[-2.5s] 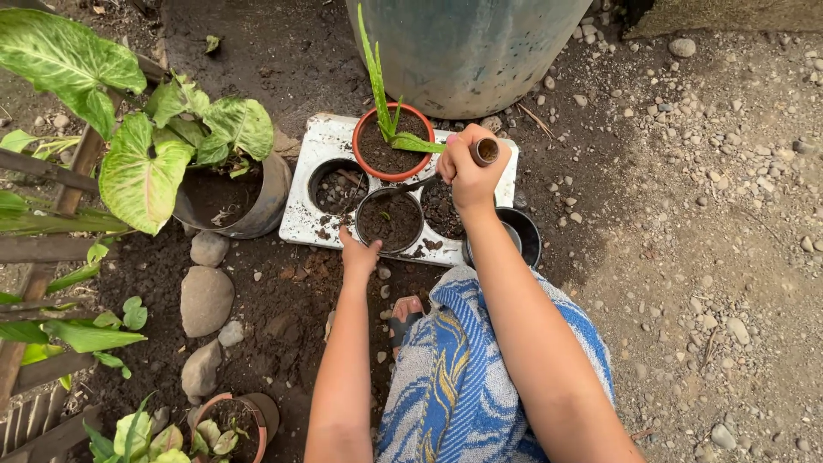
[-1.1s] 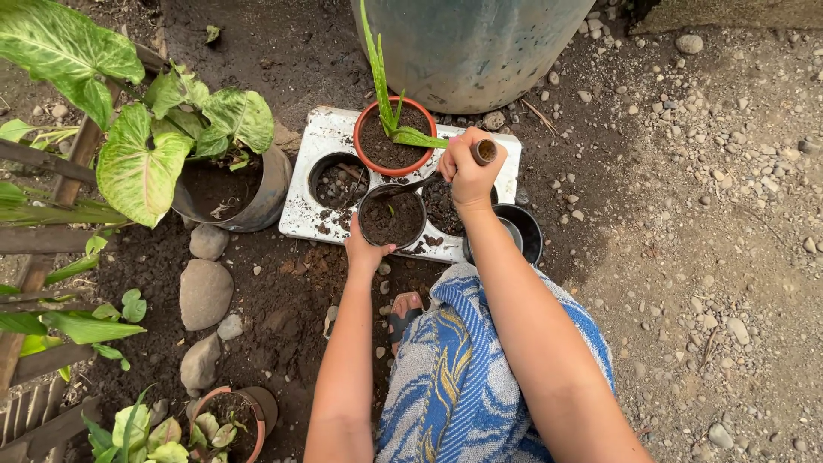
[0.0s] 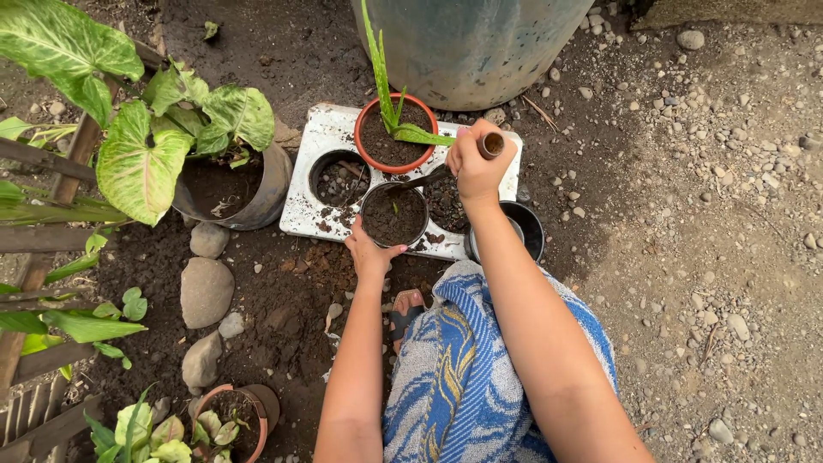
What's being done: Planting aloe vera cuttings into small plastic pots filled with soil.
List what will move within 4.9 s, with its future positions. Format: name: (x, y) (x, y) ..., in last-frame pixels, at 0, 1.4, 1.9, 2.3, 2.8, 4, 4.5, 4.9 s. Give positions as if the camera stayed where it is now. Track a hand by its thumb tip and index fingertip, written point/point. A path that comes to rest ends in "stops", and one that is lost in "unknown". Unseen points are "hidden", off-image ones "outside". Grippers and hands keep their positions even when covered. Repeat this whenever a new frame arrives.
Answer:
machete with a brown handle: (444, 170) (477, 187) (430, 176) (434, 175) (450, 181) (445, 179) (441, 199) (438, 201)
left hand: (404, 248)/(355, 217) (405, 252)/(358, 218) (408, 251)/(354, 225) (404, 254)/(349, 221) (403, 251)/(354, 221) (408, 246)/(356, 228) (404, 268)/(359, 229) (401, 275)/(358, 230)
right hand: (463, 129)/(468, 151) (532, 146)/(531, 159) (433, 138)/(444, 161) (447, 127)/(454, 150) (475, 121)/(478, 147) (459, 126)/(466, 150) (450, 139)/(458, 157) (438, 150)/(451, 167)

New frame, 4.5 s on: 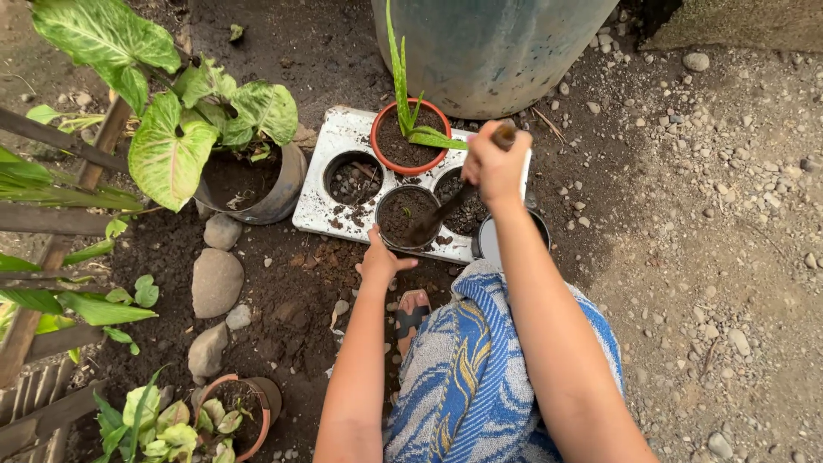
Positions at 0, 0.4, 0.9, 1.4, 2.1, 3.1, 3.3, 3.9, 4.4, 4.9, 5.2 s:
machete with a brown handle: (460, 193) (459, 196) (493, 188) (503, 196) (555, 166) (521, 174) (525, 177) (521, 182) (521, 168) stops
left hand: (416, 265)/(374, 226) (412, 273)/(372, 227) (411, 273)/(372, 227) (389, 252)/(375, 258) (382, 236)/(378, 241) (367, 232)/(367, 232) (365, 233)/(364, 232) (385, 228)/(377, 233) (424, 225)/(412, 228) (468, 234)/(478, 218) (501, 235)/(505, 237)
right hand: (471, 137)/(479, 154) (460, 147)/(471, 164) (494, 137)/(503, 157) (528, 132)/(534, 152) (640, 131)/(630, 141) (572, 188)/(553, 192) (551, 199)/(549, 202) (534, 214)/(538, 204) (490, 252)/(491, 264) (500, 224)/(499, 234) (510, 215)/(508, 233)

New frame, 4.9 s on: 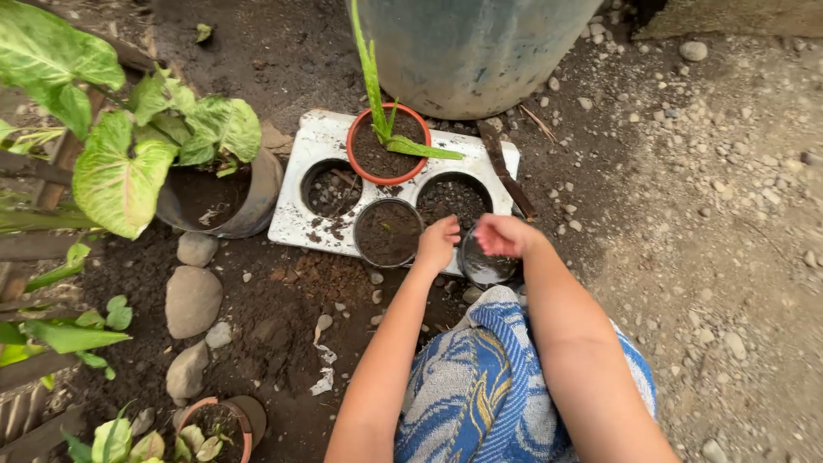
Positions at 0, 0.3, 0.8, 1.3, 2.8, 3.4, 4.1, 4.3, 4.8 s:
left hand: (446, 235)/(456, 218) (479, 234)/(484, 236) (438, 218)/(443, 211) (461, 224)/(456, 224) (458, 263)/(458, 226) (459, 264)/(459, 228) (460, 268)/(462, 231) (463, 268)/(460, 231) (464, 263)/(458, 236)
right hand: (480, 221)/(479, 232) (486, 214)/(486, 232) (461, 224)/(456, 239) (472, 242)/(476, 248) (457, 178)/(454, 136) (442, 195)/(442, 189) (475, 231)/(484, 230) (448, 176)/(463, 180) (466, 146)/(460, 138)

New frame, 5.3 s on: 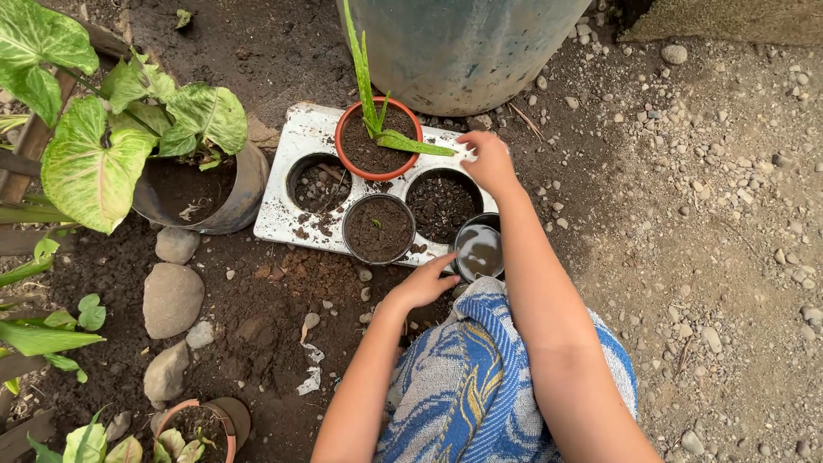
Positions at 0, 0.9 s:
machete with a brown handle: (478, 126) (487, 164)
left hand: (459, 279)/(456, 251) (331, 268)/(332, 271)
right hand: (461, 165)/(458, 143) (503, 179)/(515, 182)

